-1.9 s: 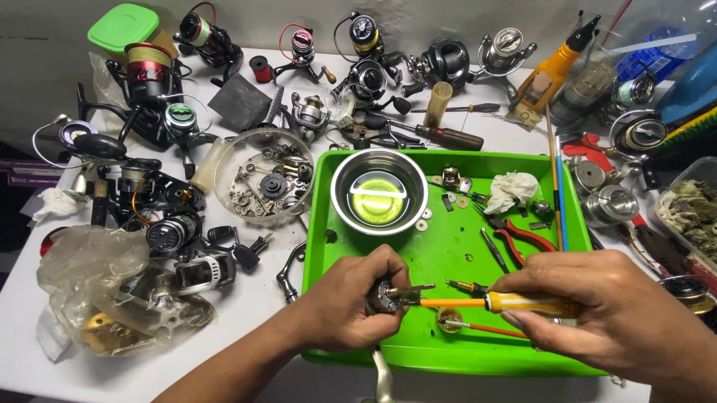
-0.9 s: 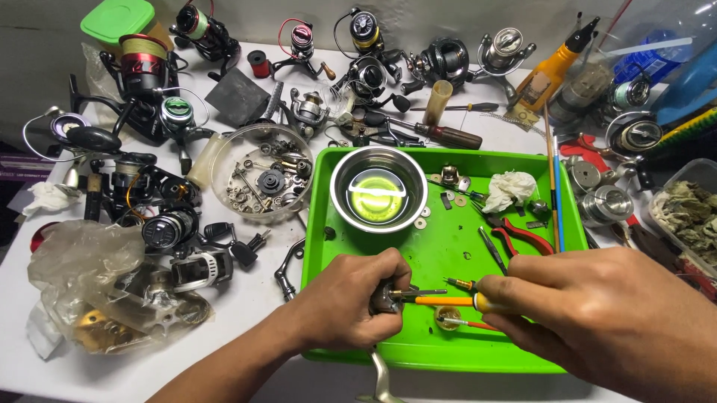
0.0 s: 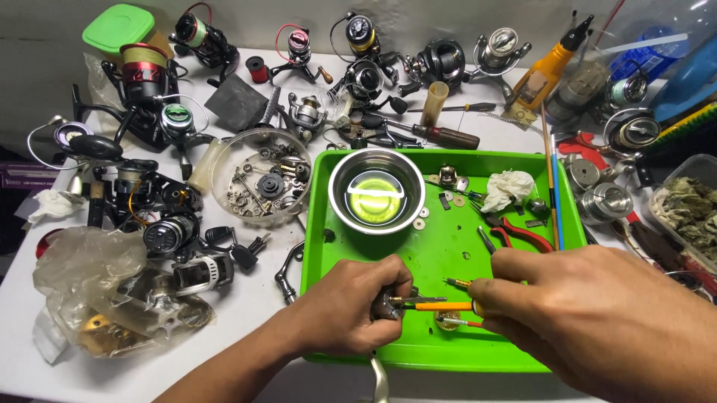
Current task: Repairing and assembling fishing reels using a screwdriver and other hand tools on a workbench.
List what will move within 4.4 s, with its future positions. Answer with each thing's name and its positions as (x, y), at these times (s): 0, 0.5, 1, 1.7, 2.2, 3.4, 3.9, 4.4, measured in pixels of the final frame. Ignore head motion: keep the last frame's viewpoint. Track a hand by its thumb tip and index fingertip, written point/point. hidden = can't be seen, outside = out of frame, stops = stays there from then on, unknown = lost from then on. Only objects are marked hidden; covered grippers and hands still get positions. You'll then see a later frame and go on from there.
yellow-handled screwdriver with orange shaft: (475, 307) (466, 303) (462, 308) (480, 304) (471, 309) (473, 320) (481, 323) (476, 319)
right hand: (484, 322)/(488, 309) (488, 314)/(472, 290) (466, 312)/(481, 295) (478, 331)/(484, 297) (473, 338)/(489, 302) (491, 339)/(501, 328) (490, 367)/(486, 315) (467, 339)/(470, 322)

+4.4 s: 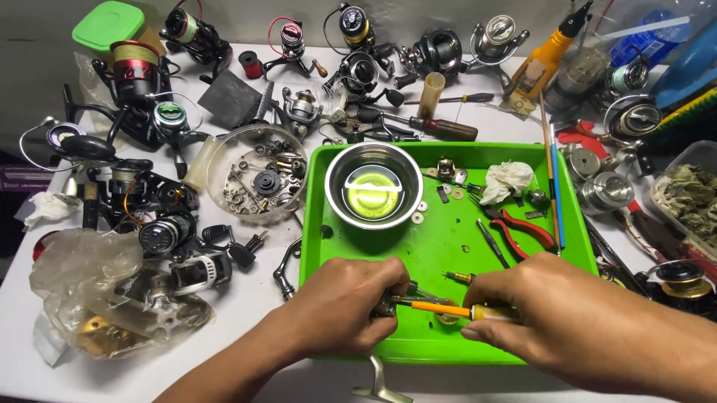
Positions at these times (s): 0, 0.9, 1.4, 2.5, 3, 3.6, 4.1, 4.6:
silver spinning reel body: (383, 307) (385, 309) (369, 275) (400, 269) (403, 280) stops
yellow-handled screwdriver with orange shaft: (476, 313) (478, 313) (491, 236) (484, 255) stops
left hand: (386, 318)/(397, 292) (387, 319)/(397, 294) (386, 271)/(379, 257) (391, 284)/(382, 252) (393, 294)/(386, 261) stops
right hand: (468, 334)/(470, 317) (467, 333)/(466, 321) (492, 256)/(489, 233) (411, 311)/(418, 279) (433, 295)/(422, 275) (421, 305)/(427, 277) (419, 301)/(428, 286) (420, 308)/(420, 274)

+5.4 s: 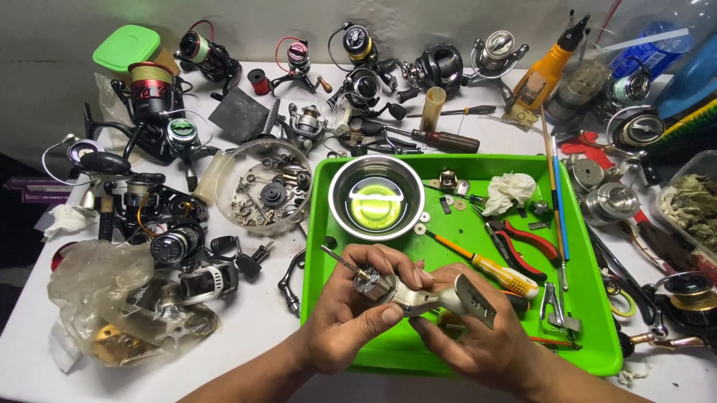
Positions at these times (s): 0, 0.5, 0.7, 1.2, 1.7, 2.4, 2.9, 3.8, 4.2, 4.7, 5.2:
silver spinning reel body: (403, 294) (405, 301) (408, 305) (407, 305) (407, 297) (401, 281) (403, 284) (404, 280) (403, 284) (400, 281) (403, 286)
left hand: (394, 311)/(387, 275) (396, 317)/(390, 281) (400, 322)/(393, 287) (399, 322)/(391, 287) (401, 314)/(391, 279) (391, 294)/(386, 260) (391, 297)/(389, 262) (395, 291)/(392, 250) (393, 299)/(395, 229) (389, 293)/(384, 214) (393, 298)/(382, 214)
right hand: (414, 321)/(426, 293) (431, 318)/(425, 302) (413, 325)/(428, 307) (435, 317)/(421, 303) (415, 324)/(418, 292) (408, 326)/(416, 283) (431, 300)/(413, 286) (418, 310)/(416, 286) (416, 316)/(412, 297) (411, 316)/(418, 303) (411, 313)/(415, 297)

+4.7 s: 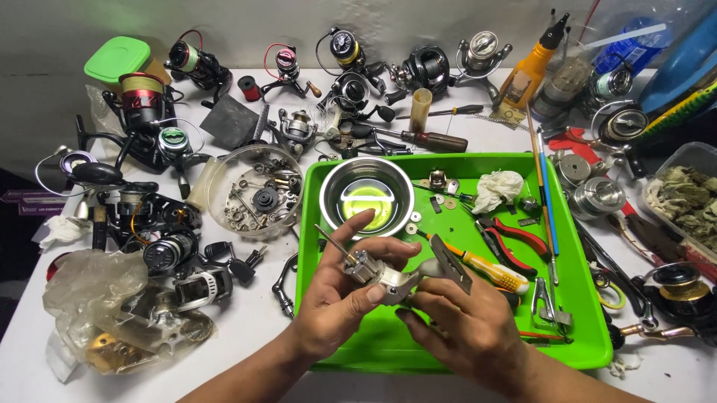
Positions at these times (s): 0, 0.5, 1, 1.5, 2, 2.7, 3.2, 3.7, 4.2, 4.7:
silver spinning reel body: (390, 280) (393, 285) (389, 286) (430, 275) (468, 258) (440, 253) (425, 270) (397, 265) (247, 207) (246, 207)
dark reel crank handle with steel shaft: (409, 302) (409, 302) (409, 302) (409, 302) (400, 297) (391, 277) (397, 283) (367, 287) (273, 273) (264, 263)
small dark round screw cap: (322, 244) (322, 244) (322, 244) (322, 244) (322, 244) (322, 244) (322, 244) (322, 244) (322, 244) (340, 239)
left hand: (377, 292)/(372, 215) (382, 296)/(371, 214) (375, 295)/(365, 208) (395, 292)/(382, 213) (394, 304)/(383, 294) (393, 294)/(380, 286) (401, 299)/(384, 287) (381, 291)/(389, 221) (206, 188)/(252, 176) (211, 190)/(248, 167)
right hand: (402, 314)/(409, 301) (404, 311)/(407, 295) (398, 334)/(411, 295) (495, 284)/(489, 308) (588, 231)/(567, 271) (518, 265)/(506, 296) (448, 350)/(449, 358) (383, 366)/(405, 365) (320, 215)/(314, 155) (334, 244)/(323, 235)

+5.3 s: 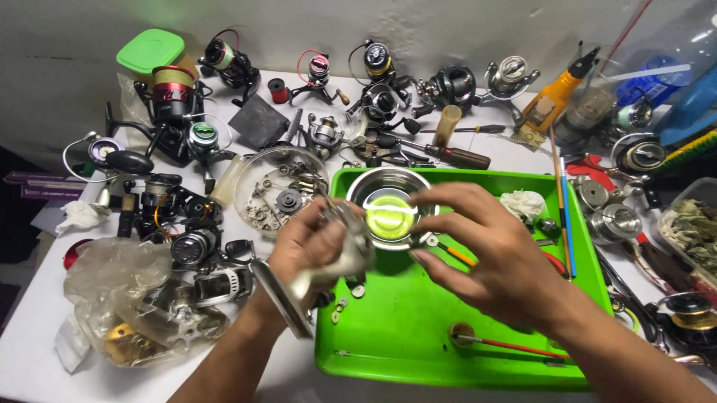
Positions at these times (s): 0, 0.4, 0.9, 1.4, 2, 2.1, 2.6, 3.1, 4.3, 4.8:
silver spinning reel body: (345, 249) (393, 291) (397, 293) (399, 292) (400, 291) (397, 290) (403, 292) (414, 295) (440, 273) (440, 278)
dark reel crank handle with steel shaft: (323, 297) (399, 327) (364, 292) (365, 295) (367, 293) (365, 290) (372, 296) (386, 301) (415, 273) (415, 279)
small dark round screw cap: (416, 241) (441, 294) (428, 299) (430, 297) (429, 293) (427, 291) (430, 296) (438, 302) (457, 279) (457, 287)
left hand: (340, 231)/(360, 219) (399, 278)/(409, 266) (405, 286)/(408, 272) (408, 286)/(408, 272) (411, 285)/(408, 270) (407, 282)/(406, 270) (414, 289)/(412, 270) (427, 301)/(424, 278) (451, 273)/(451, 250) (452, 287)/(448, 253)
right hand: (414, 257)/(413, 233) (441, 297)/(444, 285) (431, 314)/(429, 290) (436, 317)/(430, 282) (426, 313)/(444, 305) (423, 330)/(444, 319) (425, 338)/(436, 303) (441, 338)/(442, 308) (450, 312)/(473, 294) (448, 321)/(455, 291)

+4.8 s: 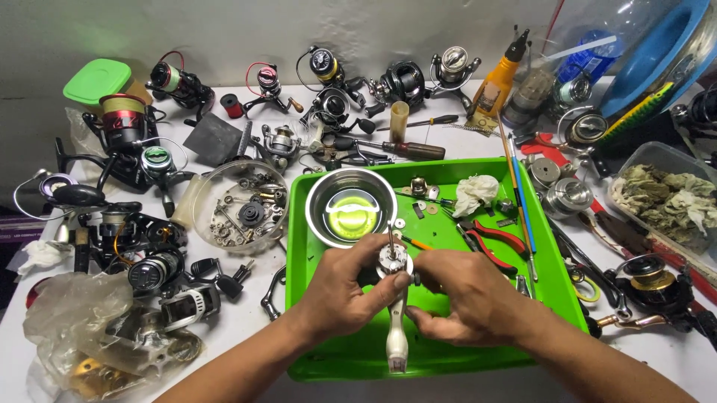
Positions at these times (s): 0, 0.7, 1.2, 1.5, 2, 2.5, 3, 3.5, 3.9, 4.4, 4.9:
silver spinning reel body: (394, 272) (398, 285) (396, 290) (399, 292) (395, 293) (396, 294) (400, 298) (397, 294) (402, 296) (404, 297) (405, 289)
dark reel crank handle with steel shaft: (367, 276) (371, 286) (368, 290) (371, 292) (368, 293) (369, 294) (373, 297) (371, 296) (374, 296) stops
small dark round screw cap: (417, 278) (418, 286) (417, 289) (419, 290) (416, 290) (418, 292) (422, 296) (420, 296) (424, 294) hidden hidden
left hand: (405, 279)/(400, 246) (408, 296)/(404, 257) (409, 301)/(403, 261) (412, 305)/(406, 265) (410, 305)/(402, 264) (410, 307)/(403, 267) (414, 310)/(409, 271) (410, 307)/(406, 266) (414, 310)/(410, 268) (415, 313)/(413, 270) (415, 302)/(416, 263)
right hand: (410, 312)/(414, 282) (429, 307)/(419, 285) (420, 302)/(417, 278) (423, 319)/(420, 280) (417, 317)/(436, 304) (417, 312)/(437, 302) (420, 312)/(423, 291) (420, 310)/(425, 295) (426, 309)/(425, 290) (428, 316)/(442, 305) (434, 317)/(422, 287)

